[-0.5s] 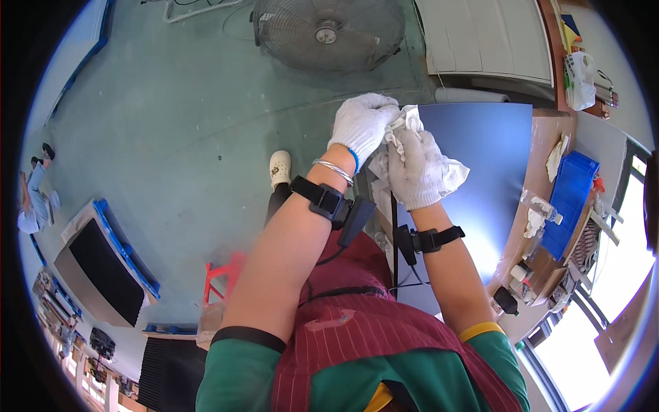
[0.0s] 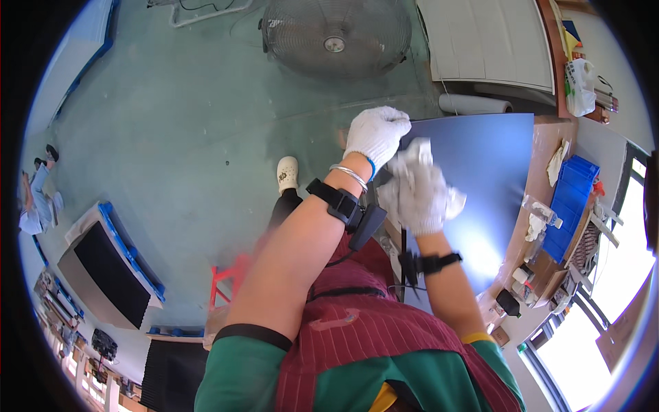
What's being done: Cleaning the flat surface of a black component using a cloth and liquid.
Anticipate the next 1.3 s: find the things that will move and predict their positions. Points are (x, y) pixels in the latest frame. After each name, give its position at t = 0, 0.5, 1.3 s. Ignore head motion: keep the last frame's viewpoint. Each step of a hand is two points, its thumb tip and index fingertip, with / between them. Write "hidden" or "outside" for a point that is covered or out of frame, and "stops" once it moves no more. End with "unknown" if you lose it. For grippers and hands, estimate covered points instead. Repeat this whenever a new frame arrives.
right hand: (405, 178)/(408, 167) (400, 176)/(404, 163) (402, 162)/(401, 141)

